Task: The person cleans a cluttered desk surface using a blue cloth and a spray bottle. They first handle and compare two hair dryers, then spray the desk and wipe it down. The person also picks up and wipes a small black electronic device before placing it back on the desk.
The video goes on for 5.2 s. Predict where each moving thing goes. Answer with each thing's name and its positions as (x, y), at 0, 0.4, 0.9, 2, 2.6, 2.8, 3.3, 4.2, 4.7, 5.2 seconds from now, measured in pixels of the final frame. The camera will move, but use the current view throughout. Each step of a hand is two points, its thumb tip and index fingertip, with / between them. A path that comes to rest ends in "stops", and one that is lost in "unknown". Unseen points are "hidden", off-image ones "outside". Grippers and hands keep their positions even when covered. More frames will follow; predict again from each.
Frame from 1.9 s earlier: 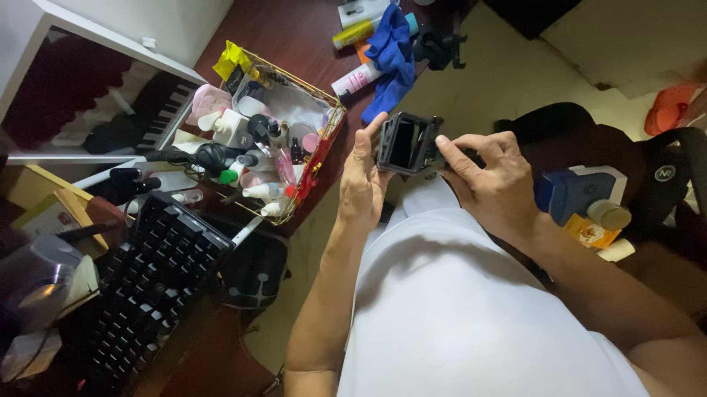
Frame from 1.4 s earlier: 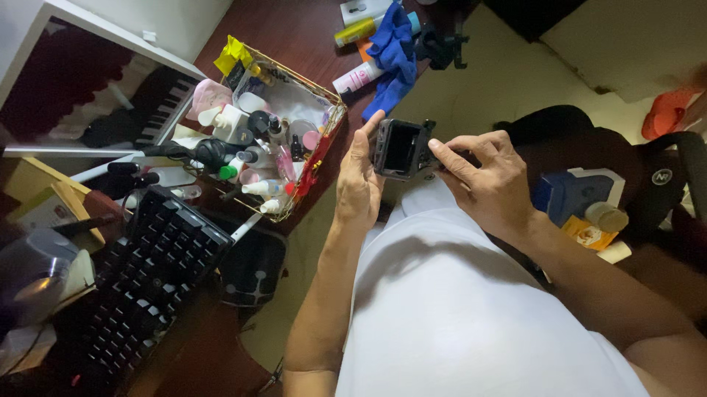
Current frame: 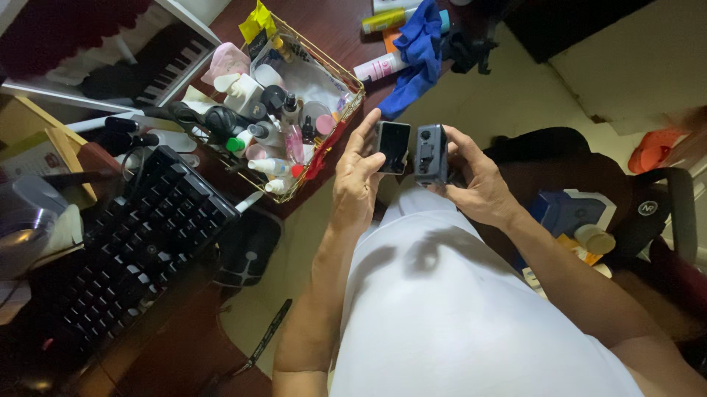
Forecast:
small black action camera: (392, 148) (388, 147) (386, 144) (377, 143) (377, 147) (373, 153) (376, 150) (369, 197) (373, 204) (368, 208)
black camera frame case with handle: (431, 156) (428, 144) (439, 142) (449, 140) (438, 133) (430, 129) (407, 136) (376, 142) (386, 152) (389, 161)
left hand: (379, 157)/(380, 112) (377, 164)/(373, 113) (396, 164)/(364, 114) (378, 158)/(353, 119) (372, 163)/(363, 126) (356, 161)/(365, 129) (355, 150)/(366, 128) (377, 164)/(377, 160) (390, 185)/(388, 175) (386, 184)/(372, 161)
right hand: (429, 192)/(437, 129) (430, 186)/(446, 123) (435, 182)/(447, 125) (444, 187)/(422, 145) (454, 164)/(414, 159) (449, 154)/(424, 170) (423, 157)/(409, 176) (394, 168)/(386, 130) (394, 184)/(386, 126) (395, 182)/(387, 131)

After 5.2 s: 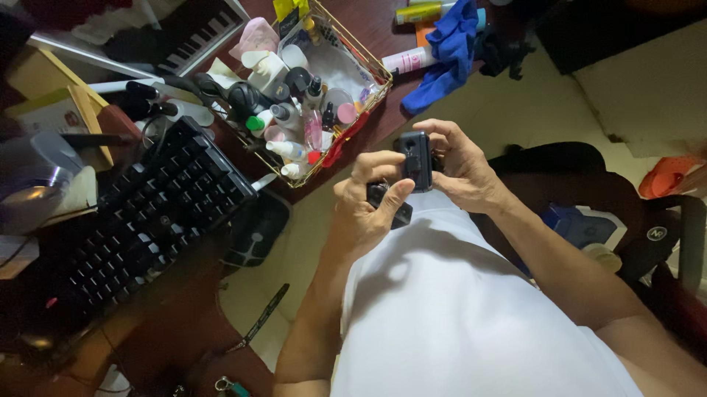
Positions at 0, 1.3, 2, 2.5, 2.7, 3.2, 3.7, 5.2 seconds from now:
small black action camera: (390, 205) (372, 187) (374, 186) (378, 187) (376, 188) hidden hidden (395, 137)
black camera frame case with handle: (415, 160) (411, 150) (416, 157) (417, 161) (419, 156) (409, 142) (416, 129) (405, 149)
left hand: (412, 183)/(399, 159) (392, 170)/(378, 150) (391, 166)/(385, 158) (395, 162)/(391, 158) (387, 159)/(381, 147) (385, 153)/(379, 148) (430, 182)/(416, 175) (404, 156)/(362, 99)
right hand: (417, 182)/(415, 129) (424, 164)/(436, 121) (413, 173)/(430, 141) (418, 181)/(427, 152) (419, 179)/(430, 150) (419, 171)/(431, 136) (414, 155)/(421, 129) (410, 169)/(410, 148)

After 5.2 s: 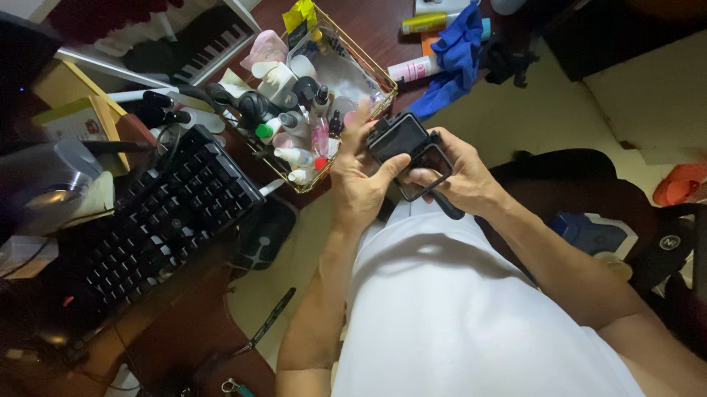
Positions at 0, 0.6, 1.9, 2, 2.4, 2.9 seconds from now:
small black action camera: (398, 141) (394, 143) (414, 173) (415, 174) (414, 172) (412, 166)
black camera frame case with handle: (409, 153) (405, 157) (415, 169) (416, 171) (415, 170) (414, 164)
left hand: (407, 160)/(365, 105) (357, 141)/(380, 124) (396, 156)/(411, 152) (397, 161)/(410, 157) (401, 171)/(407, 156) (420, 191)/(398, 152)
right hand: (413, 173)/(413, 152) (417, 191)/(403, 153) (453, 154)/(430, 165) (453, 157)/(430, 166) (444, 169)/(428, 164) (451, 145)/(425, 151)

